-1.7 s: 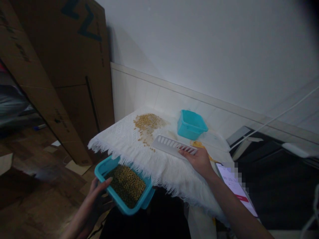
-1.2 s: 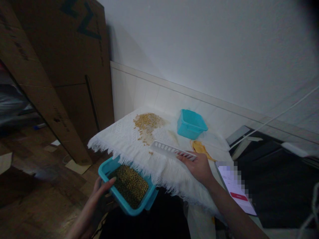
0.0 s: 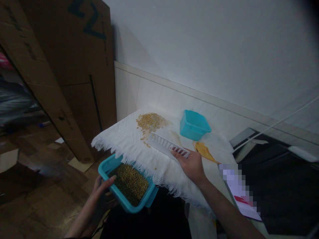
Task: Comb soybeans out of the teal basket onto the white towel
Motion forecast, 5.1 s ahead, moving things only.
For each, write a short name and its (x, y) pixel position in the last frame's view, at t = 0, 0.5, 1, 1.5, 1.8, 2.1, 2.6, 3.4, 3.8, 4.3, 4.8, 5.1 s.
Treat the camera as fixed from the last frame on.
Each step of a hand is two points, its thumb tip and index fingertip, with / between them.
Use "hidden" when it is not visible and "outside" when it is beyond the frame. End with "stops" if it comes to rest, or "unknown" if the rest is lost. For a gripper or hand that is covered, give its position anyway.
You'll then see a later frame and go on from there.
teal basket with beans: (128, 184) (128, 184) (129, 183) (127, 182) (127, 182) (127, 181) (120, 178) stops
white slotted plastic comb: (168, 146) (168, 148) (163, 156) (159, 146) (156, 143) (154, 143) (147, 151) (156, 137) (155, 138) (153, 137) (152, 138) (140, 156)
left hand: (122, 177)/(110, 171) (122, 178)/(110, 170) (122, 177)/(110, 171) (120, 176)/(110, 171) (118, 175)/(108, 172) (118, 175)/(109, 172) (111, 173)/(102, 171) stops
right hand: (171, 150)/(170, 153) (170, 153)/(169, 154) (168, 161)/(164, 163) (162, 153)/(158, 158) (160, 148)/(157, 150) (158, 148)/(154, 150) (151, 155)/(147, 154) (159, 142)/(159, 146) (156, 142)/(158, 149) (154, 142)/(155, 146) (153, 143)/(156, 150) (147, 156)/(147, 162)

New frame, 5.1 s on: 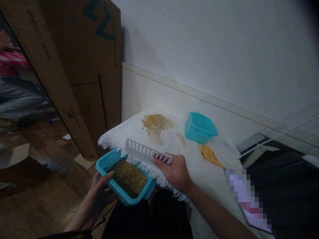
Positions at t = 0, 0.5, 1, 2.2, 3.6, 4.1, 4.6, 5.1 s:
white slotted plastic comb: (147, 156) (176, 134) (175, 135) (172, 138) (165, 139) (161, 137) (161, 139) (158, 142)
right hand: (153, 157)/(153, 163) (178, 135)/(179, 139) (176, 136)/(177, 138) (174, 140)/(176, 141) (167, 141)/(168, 142) (163, 139)/(165, 140) (162, 141)/(163, 142) (161, 144)/(161, 144)

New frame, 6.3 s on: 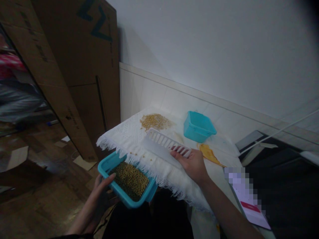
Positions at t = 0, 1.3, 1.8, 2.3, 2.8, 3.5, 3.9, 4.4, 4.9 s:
white slotted plastic comb: (167, 147) (156, 151) (171, 143) (184, 141) (176, 137) (178, 133) (169, 130) (158, 124) (153, 127)
right hand: (168, 151)/(168, 154) (157, 153)/(155, 161) (173, 144)/(171, 148) (185, 141)/(184, 146) (178, 138)/(176, 142) (181, 134)/(179, 138) (170, 131)/(169, 135) (160, 126)/(163, 130) (155, 129)/(158, 128)

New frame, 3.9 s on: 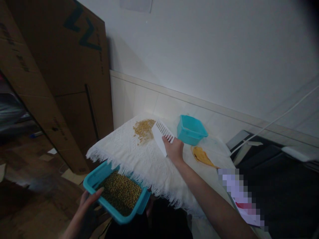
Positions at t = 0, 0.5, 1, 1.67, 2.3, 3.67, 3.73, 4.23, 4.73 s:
teal basket with beans: (118, 192) (119, 192) (120, 194) (122, 194) (124, 195) (130, 197) (130, 197) (131, 198) (133, 199)
white slotted plastic comb: (162, 136) (152, 130) (146, 135) (149, 142) (165, 142) (175, 153) (176, 153) (172, 155) (170, 157)
right hand: (164, 137)/(163, 141) (153, 133)/(157, 136) (148, 136)/(152, 134) (152, 144)/(156, 144) (167, 146)/(169, 146) (178, 155)/(182, 158) (178, 153)/(182, 157) (174, 157)/(178, 159) (174, 160)/(174, 160)

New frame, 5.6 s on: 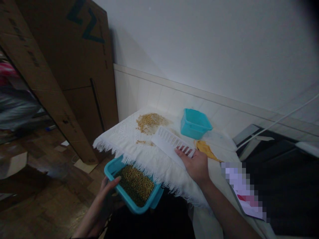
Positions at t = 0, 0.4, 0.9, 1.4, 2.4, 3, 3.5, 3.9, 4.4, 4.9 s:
teal basket with beans: (134, 185) (133, 184) (133, 184) (133, 184) (127, 181) (126, 180) (125, 179) (124, 179) (122, 178) (120, 175)
white slotted plastic comb: (173, 145) (169, 147) (162, 143) (160, 145) (157, 142) (157, 142) (157, 146) (155, 146) (150, 142) (143, 150)
left hand: (125, 178)/(116, 172) (125, 179)/(115, 171) (124, 177)/(115, 171) (125, 178)/(115, 171) (119, 176)/(110, 170) (118, 174)/(109, 169) (116, 175)/(108, 169) (115, 174)/(107, 169) (112, 171)/(105, 169) (109, 169)/(103, 167)
right hand: (175, 149)/(174, 151) (173, 150)/(172, 151) (165, 145)/(166, 148) (163, 148)/(164, 149) (158, 147)/(158, 149) (159, 144)/(158, 146) (160, 148)/(159, 151) (157, 149)/(157, 151) (151, 146)/(151, 150) (145, 151)/(145, 156)

